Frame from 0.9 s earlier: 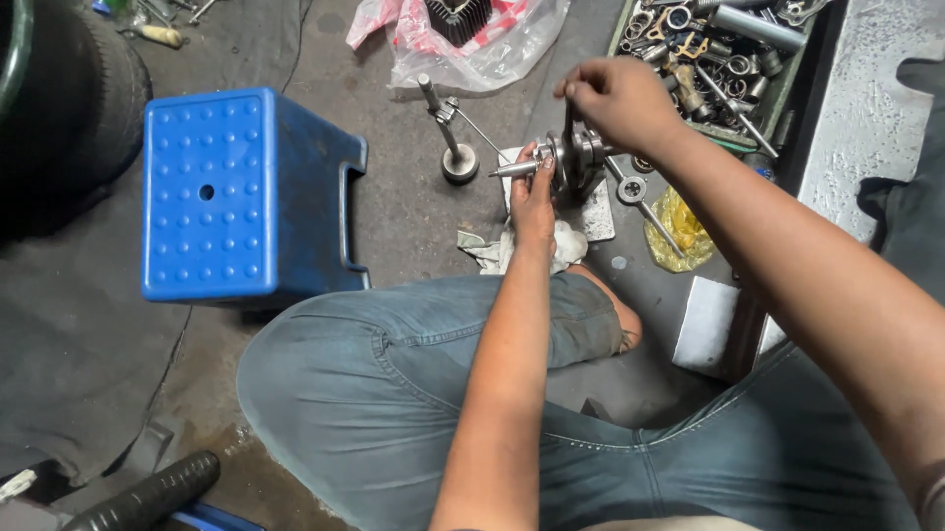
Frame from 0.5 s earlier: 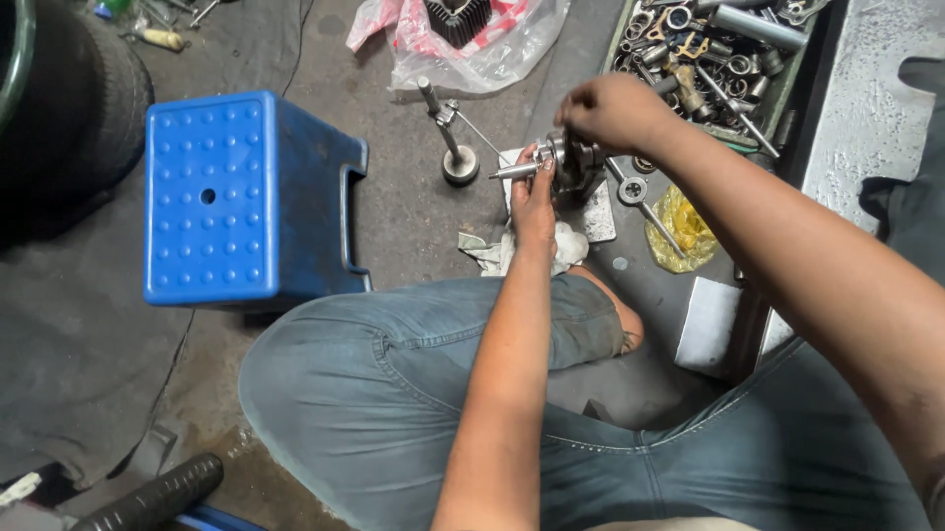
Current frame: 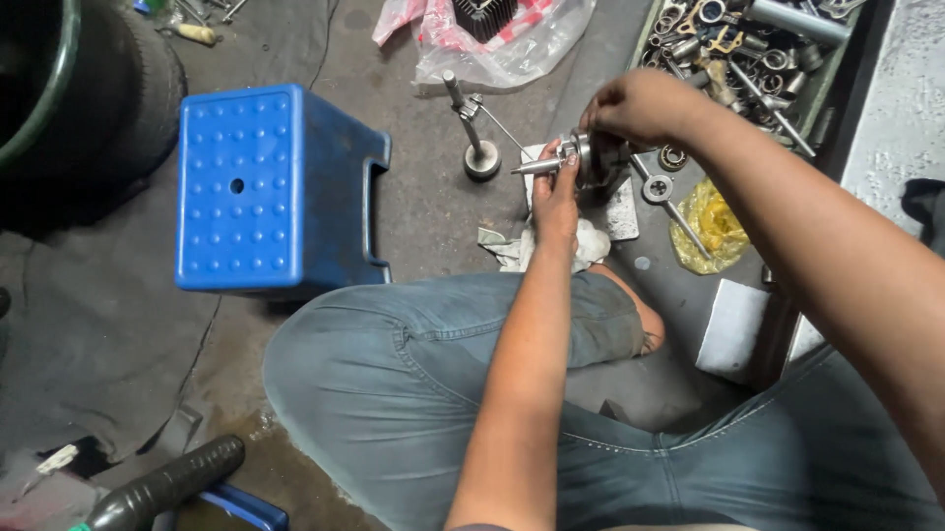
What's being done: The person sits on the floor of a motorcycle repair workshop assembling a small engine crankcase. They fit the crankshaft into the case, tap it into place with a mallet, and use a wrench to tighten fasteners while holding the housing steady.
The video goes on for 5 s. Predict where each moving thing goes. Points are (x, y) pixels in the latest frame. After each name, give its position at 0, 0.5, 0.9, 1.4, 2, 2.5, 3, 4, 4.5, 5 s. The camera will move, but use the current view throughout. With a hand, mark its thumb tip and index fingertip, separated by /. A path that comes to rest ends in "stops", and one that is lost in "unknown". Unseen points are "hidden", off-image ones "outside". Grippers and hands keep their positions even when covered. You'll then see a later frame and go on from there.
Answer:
left hand: (573, 158)/(560, 139) (569, 161)/(557, 141) (570, 157)/(556, 140) (565, 157)/(552, 139) (565, 157)/(551, 140) (568, 157)/(550, 139) (559, 156)/(551, 142) (538, 166)/(547, 144) (553, 174)/(549, 140) (556, 171)/(552, 139)
right hand: (595, 121)/(591, 118) (595, 100)/(587, 101) (596, 96)/(591, 94) (594, 114)/(590, 108) (591, 134)/(590, 127) (592, 134)/(589, 130) (592, 130)/(592, 125) (597, 117)/(589, 111) (592, 125)/(588, 114) (596, 111)/(592, 106)

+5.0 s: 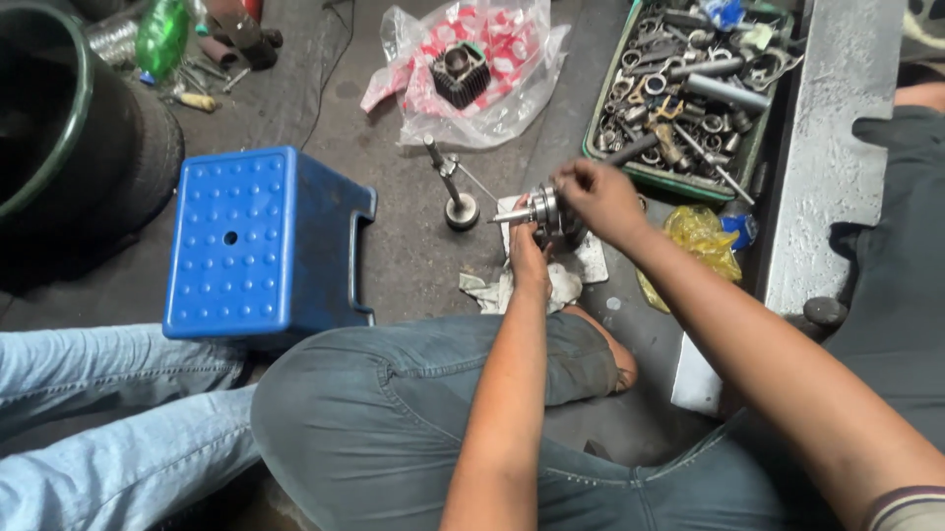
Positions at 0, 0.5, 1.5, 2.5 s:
left hand: (531, 227)/(527, 198) (528, 222)/(526, 199) (536, 209)/(528, 196) (539, 204)/(530, 192)

